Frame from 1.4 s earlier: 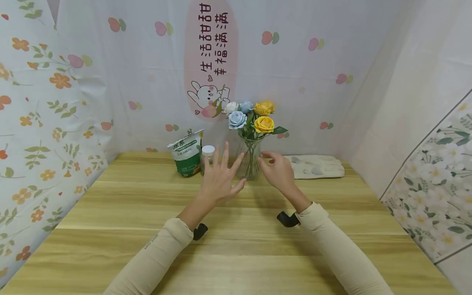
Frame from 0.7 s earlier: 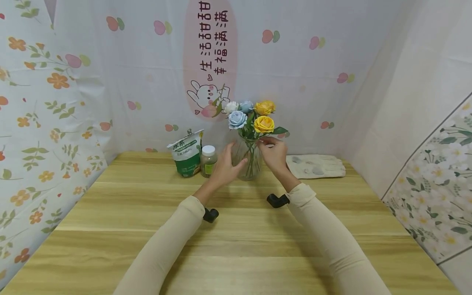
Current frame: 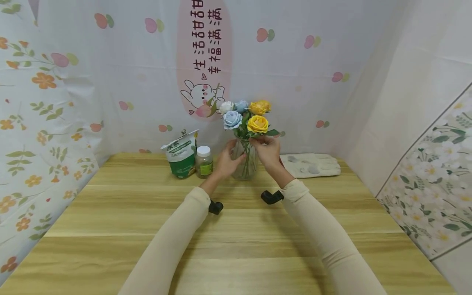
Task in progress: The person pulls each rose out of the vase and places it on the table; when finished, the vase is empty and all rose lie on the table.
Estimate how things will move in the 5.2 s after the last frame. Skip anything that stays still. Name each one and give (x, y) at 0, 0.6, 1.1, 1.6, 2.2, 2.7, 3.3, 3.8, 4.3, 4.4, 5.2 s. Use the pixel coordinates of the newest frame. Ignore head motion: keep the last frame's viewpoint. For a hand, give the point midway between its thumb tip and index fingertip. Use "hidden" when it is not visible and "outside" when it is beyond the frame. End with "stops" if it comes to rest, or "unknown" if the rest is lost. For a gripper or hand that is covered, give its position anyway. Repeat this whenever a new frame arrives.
clear glass vase: (244, 160) (244, 159) (242, 163) (242, 176) stops
yellow rose: (256, 131) (256, 131) (256, 135) (257, 145) (266, 141) (276, 124) (296, 130) (243, 153) (234, 152) (237, 150) (340, 103)
left hand: (244, 146) (244, 146) (243, 149) (243, 162) (244, 164) stops
right hand: (254, 139) (254, 137) (253, 144) (254, 156) (261, 152) (269, 133) (277, 135) (250, 156) (240, 151) (242, 147) (324, 125)

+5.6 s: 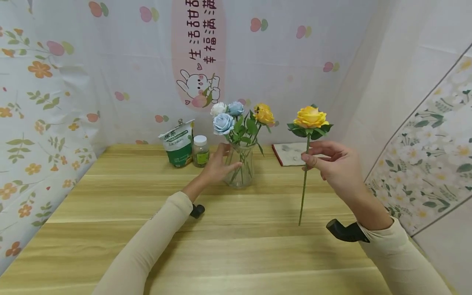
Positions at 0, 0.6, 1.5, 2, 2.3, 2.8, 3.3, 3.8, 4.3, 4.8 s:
yellow rose: (309, 139) (295, 177) (298, 192) (300, 195) stops
yellow rose: (261, 124) (261, 124) (261, 124) (261, 124) (261, 124) (261, 124) (261, 124) (261, 124) (260, 122) (265, 108)
right hand: (308, 152) (298, 185) (301, 199) (305, 203) (311, 206) (302, 177) (271, 145) (258, 135) (257, 136) (262, 118)

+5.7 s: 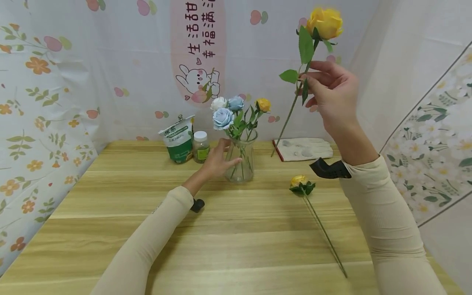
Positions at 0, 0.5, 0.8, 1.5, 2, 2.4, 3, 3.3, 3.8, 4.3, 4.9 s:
yellow rose: (311, 56) (304, 104) (295, 136) (289, 173) (287, 188) (286, 194) stops
right hand: (306, 71) (305, 115) (298, 143) (295, 181) (294, 193) (293, 199) (290, 200) (291, 200) (299, 199) (298, 189) (278, 167)

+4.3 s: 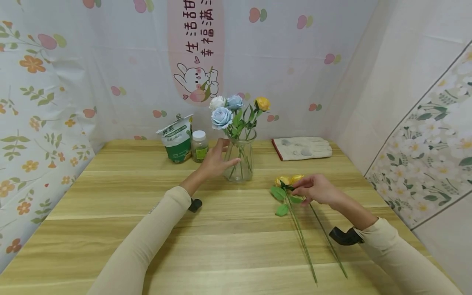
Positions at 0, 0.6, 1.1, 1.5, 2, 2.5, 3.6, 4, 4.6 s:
small yellow rose: (258, 114) (258, 114) (258, 114) (258, 114) (256, 113) (256, 114) (274, 101) (278, 96) (295, 88)
right hand: (297, 188) (278, 166) (262, 134) (255, 127) (253, 125) (253, 125) (271, 109) (274, 103) (287, 96)

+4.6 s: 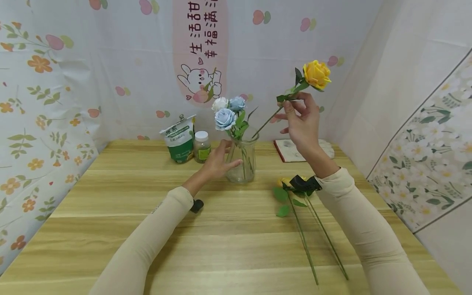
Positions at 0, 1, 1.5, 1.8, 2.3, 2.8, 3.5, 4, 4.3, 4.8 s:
small yellow rose: (298, 90) (313, 118) (289, 144) (280, 155) (272, 173) (266, 184) (263, 193) stops
right hand: (290, 98) (309, 131) (289, 158) (281, 173) (275, 193) (269, 200) (268, 206) (270, 201) (272, 194) (269, 178)

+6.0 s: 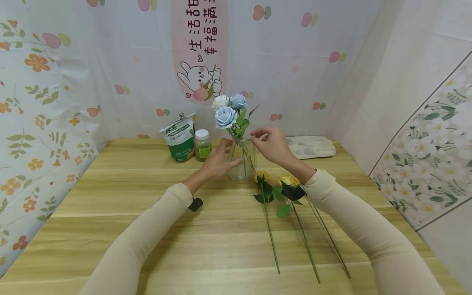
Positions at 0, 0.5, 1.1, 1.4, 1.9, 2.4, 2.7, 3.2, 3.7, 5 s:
large light blue rose: (228, 124) (228, 124) (228, 124) (227, 124) (232, 119) (244, 104) (256, 96) (279, 81) (308, 66) (330, 132)
right hand: (253, 137) (239, 140) (234, 138) (232, 137) (233, 129) (243, 112) (252, 100) (277, 83) (304, 71) (332, 135)

